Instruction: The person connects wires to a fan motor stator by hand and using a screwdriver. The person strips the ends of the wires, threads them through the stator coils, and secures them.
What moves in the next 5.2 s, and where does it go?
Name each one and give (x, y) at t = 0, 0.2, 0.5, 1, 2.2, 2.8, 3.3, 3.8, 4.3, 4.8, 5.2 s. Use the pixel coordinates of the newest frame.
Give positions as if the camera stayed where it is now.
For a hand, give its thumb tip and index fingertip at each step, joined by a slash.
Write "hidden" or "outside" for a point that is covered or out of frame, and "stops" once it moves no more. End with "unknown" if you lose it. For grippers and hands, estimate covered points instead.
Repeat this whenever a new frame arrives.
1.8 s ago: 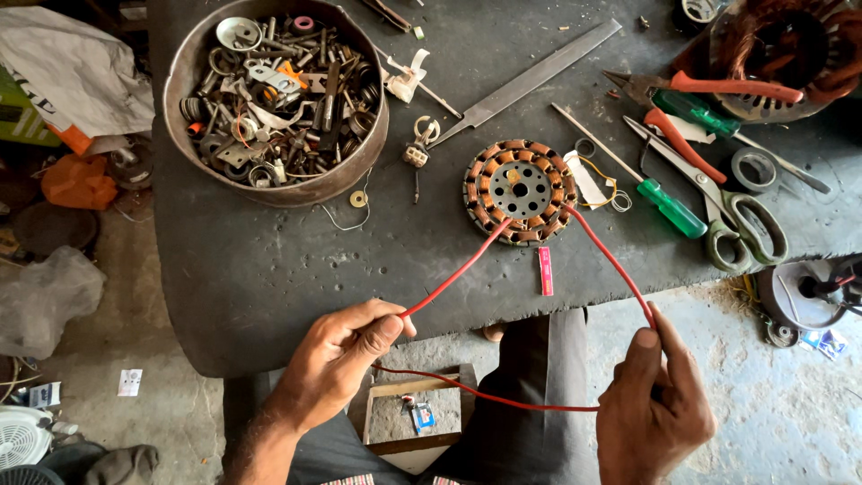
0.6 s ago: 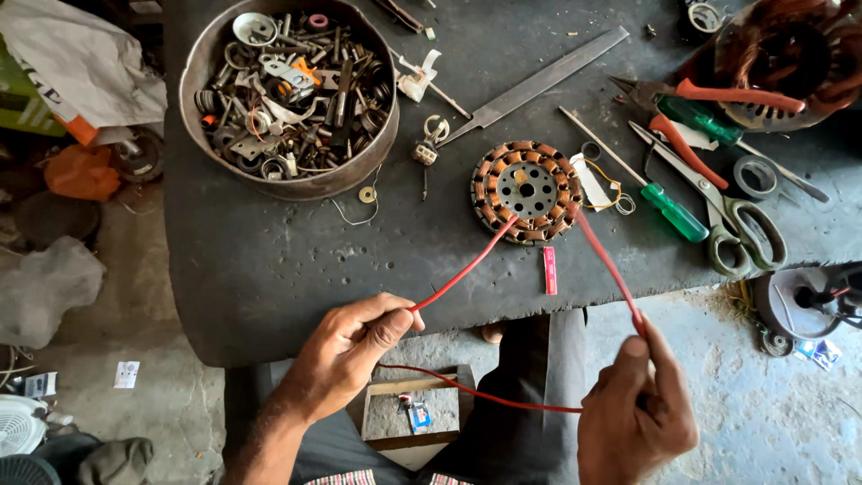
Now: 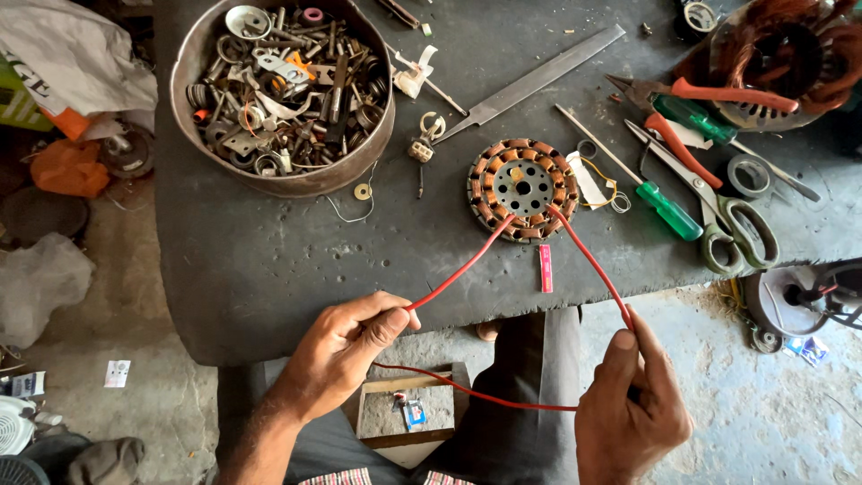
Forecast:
red wire with two stripped ends: (457, 272) (458, 272) (457, 272) (456, 271) (448, 257) (459, 267) (459, 269) (463, 266) (431, 246) (452, 261) (453, 265)
left hand: (402, 316)/(415, 329) (401, 316)/(416, 329) (400, 316)/(415, 329) (396, 318)/(408, 324) (397, 310)/(410, 321) (400, 316)/(415, 331) (401, 317)/(413, 334) (399, 314)/(410, 331) (388, 309)/(408, 302) (418, 318)/(420, 315) (418, 322)/(423, 319)
right hand: (625, 334)/(636, 316) (627, 332)/(638, 314) (629, 339)/(638, 320) (627, 334)/(639, 314) (635, 334)/(646, 314) (637, 332)/(648, 312) (637, 331)/(650, 311) (642, 328)/(651, 308) (646, 326)/(654, 310) (626, 337)/(631, 317) (628, 363)/(633, 340)

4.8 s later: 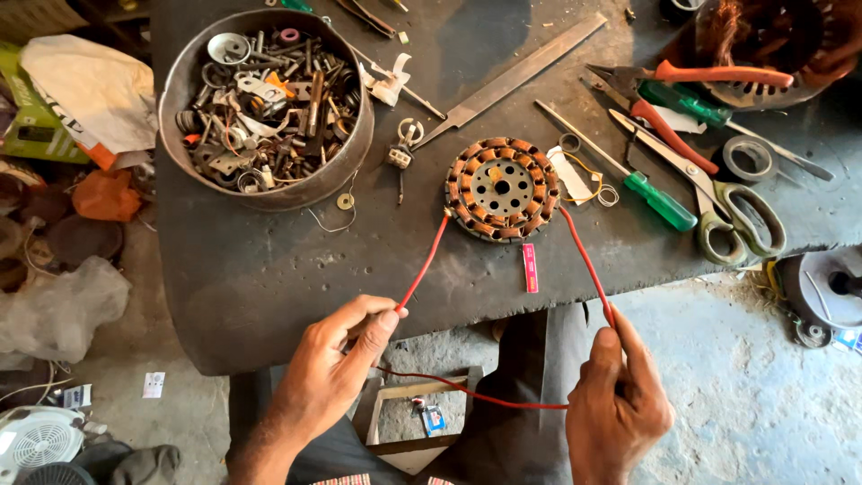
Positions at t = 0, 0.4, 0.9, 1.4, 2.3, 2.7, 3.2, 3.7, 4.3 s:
red wire with two stripped ends: (427, 264) (429, 268) (428, 271) (428, 272) (428, 273) (437, 272) (455, 273) stops
left hand: (392, 321)/(399, 318) (393, 326)/(401, 323) (392, 329)/(403, 326) (390, 328)/(400, 322) (390, 329)/(402, 324) (388, 327)/(403, 326) (406, 326)/(419, 323) stops
right hand: (608, 333)/(615, 313) (611, 360)/(617, 336) (611, 335)/(622, 316) (571, 343)/(580, 320) (572, 331)/(585, 308) (600, 337)/(615, 315) (608, 335)/(623, 318) stops

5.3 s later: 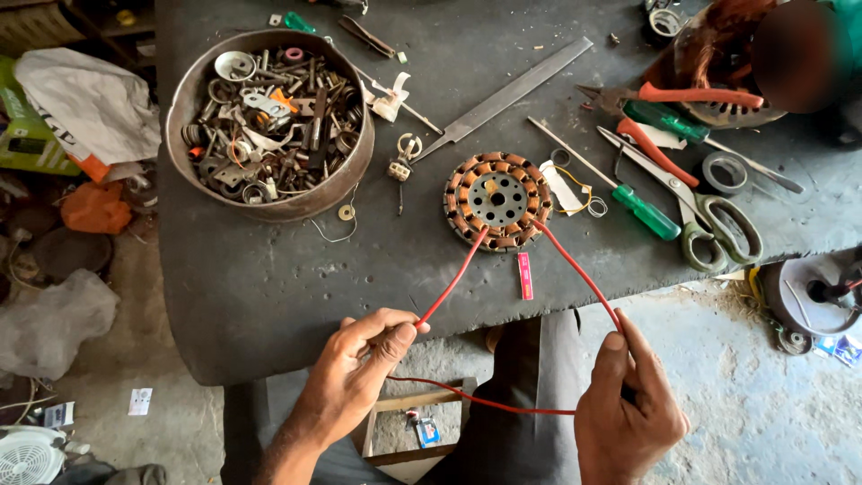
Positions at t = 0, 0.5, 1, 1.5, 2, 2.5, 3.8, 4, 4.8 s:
red wire with two stripped ends: (457, 278) (420, 257) (430, 267) (431, 270) (432, 271) (433, 271) (429, 248) (420, 250) (427, 256)
left hand: (411, 329)/(424, 331) (391, 316)/(399, 321) (399, 320)/(404, 326) (401, 324)/(408, 328) (401, 323)/(409, 330) (403, 325)/(410, 329) (400, 311)/(403, 316) (392, 307)/(398, 316) (402, 307)/(405, 316)
right hand: (617, 337)/(629, 318) (623, 326)/(626, 305) (608, 336)/(612, 314) (597, 343)/(607, 320) (591, 348)/(601, 323) (569, 333)/(581, 309) (613, 327)/(619, 307) (607, 322)/(608, 303) (591, 343)/(597, 320)

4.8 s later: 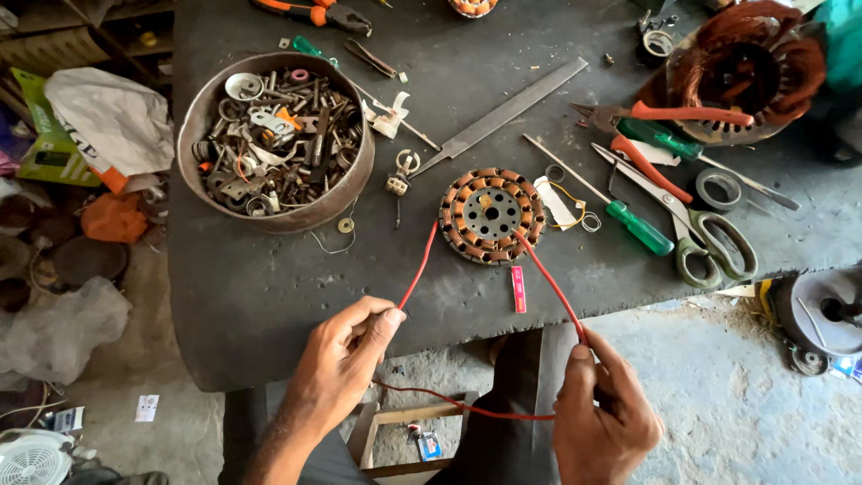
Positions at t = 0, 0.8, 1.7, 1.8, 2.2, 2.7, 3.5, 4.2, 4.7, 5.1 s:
red wire with two stripped ends: (422, 267) (419, 270) (422, 269) (422, 272) (419, 265) (424, 288) (336, 271) (382, 271) stops
round fan stator with copper coils: (492, 216) (492, 216) (492, 216) (492, 216) (492, 216) (492, 216) (510, 250) (507, 310) (508, 317) (508, 332)
left hand: (396, 316)/(400, 325) (394, 317)/(401, 329) (396, 320)/(401, 331) (396, 322)/(401, 335) (392, 319)/(397, 330) (386, 354)/(399, 351) (318, 331)/(327, 329) (351, 330)/(346, 323) (352, 328)/(349, 322) (352, 328)/(354, 320)
right hand: (582, 353)/(588, 330) (585, 354)/(591, 334) (566, 347)/(577, 325) (569, 350)/(578, 325) (555, 355)/(562, 332) (469, 346)/(473, 336) (485, 284)/(520, 195) (608, 305)/(459, 251) (610, 310)/(480, 239) (616, 325)/(493, 253)

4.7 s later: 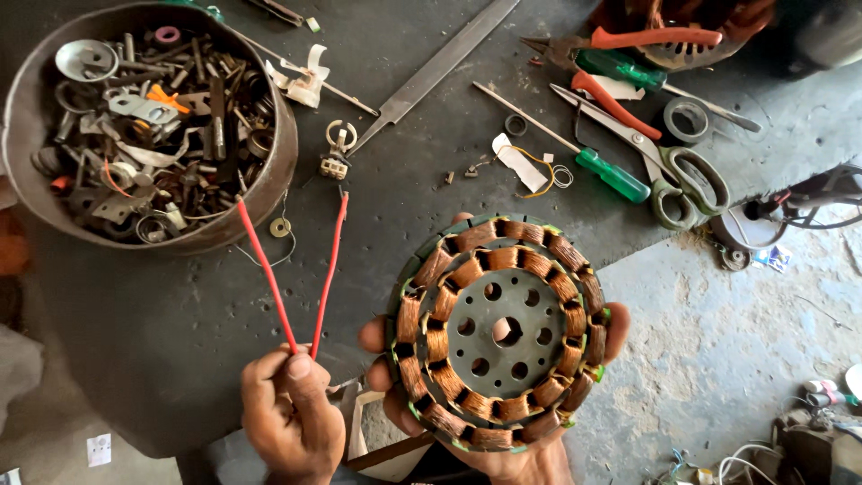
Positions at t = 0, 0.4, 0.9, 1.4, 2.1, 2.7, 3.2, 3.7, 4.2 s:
round fan stator with copper coils: (500, 331) (502, 354) (495, 390) (486, 422) (482, 432) (476, 439) (517, 410) (527, 393) (516, 389)
right hand: (620, 305)/(453, 246) (633, 325)/(473, 263) (688, 376)/(539, 298) (652, 406)/(508, 324) (479, 349)/(408, 346) (554, 389)/(438, 309) (581, 350)/(430, 305) (604, 357)/(435, 319) (631, 352)/(456, 322)

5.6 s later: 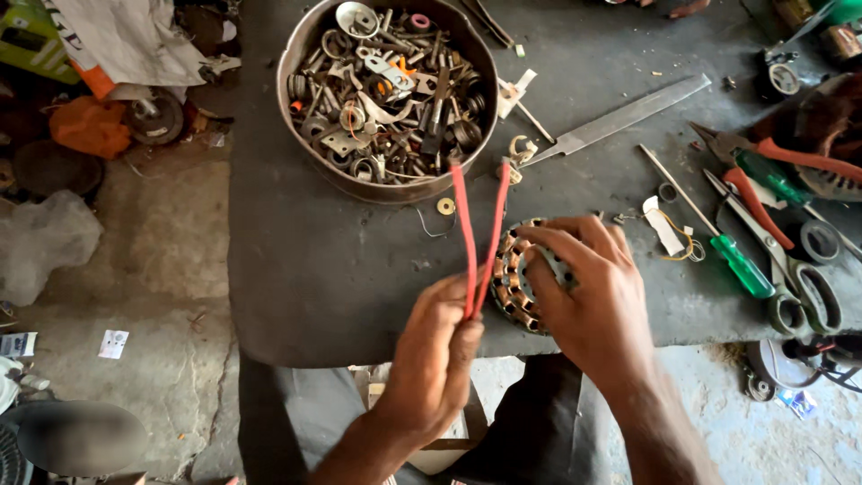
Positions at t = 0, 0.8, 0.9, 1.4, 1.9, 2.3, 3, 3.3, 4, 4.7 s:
red wire with two stripped ends: (492, 249) (498, 244) (499, 244) (497, 242) (493, 240) (489, 237) (474, 235) (474, 235) (476, 235) (467, 236)
round fan stator with copper coils: (545, 273) (540, 269) (538, 268) (540, 263) (539, 269) (533, 258) (537, 267) stops
left hand: (474, 328)/(477, 291) (483, 321)/(478, 314) (484, 321)/(477, 313) (481, 317)/(482, 295) (479, 312)/(481, 286) (479, 311)/(477, 299) (468, 311)/(471, 285) (468, 309)/(469, 302) (469, 312)/(475, 282) (465, 310)/(469, 282)
right hand: (531, 255)/(524, 225) (517, 238)/(521, 220) (523, 230)/(523, 213) (514, 233)/(519, 218) (511, 265)/(505, 218) (567, 224)/(570, 215) (523, 277)/(498, 246) (522, 270)/(512, 237) (511, 241)/(511, 220) (513, 249)/(504, 218)

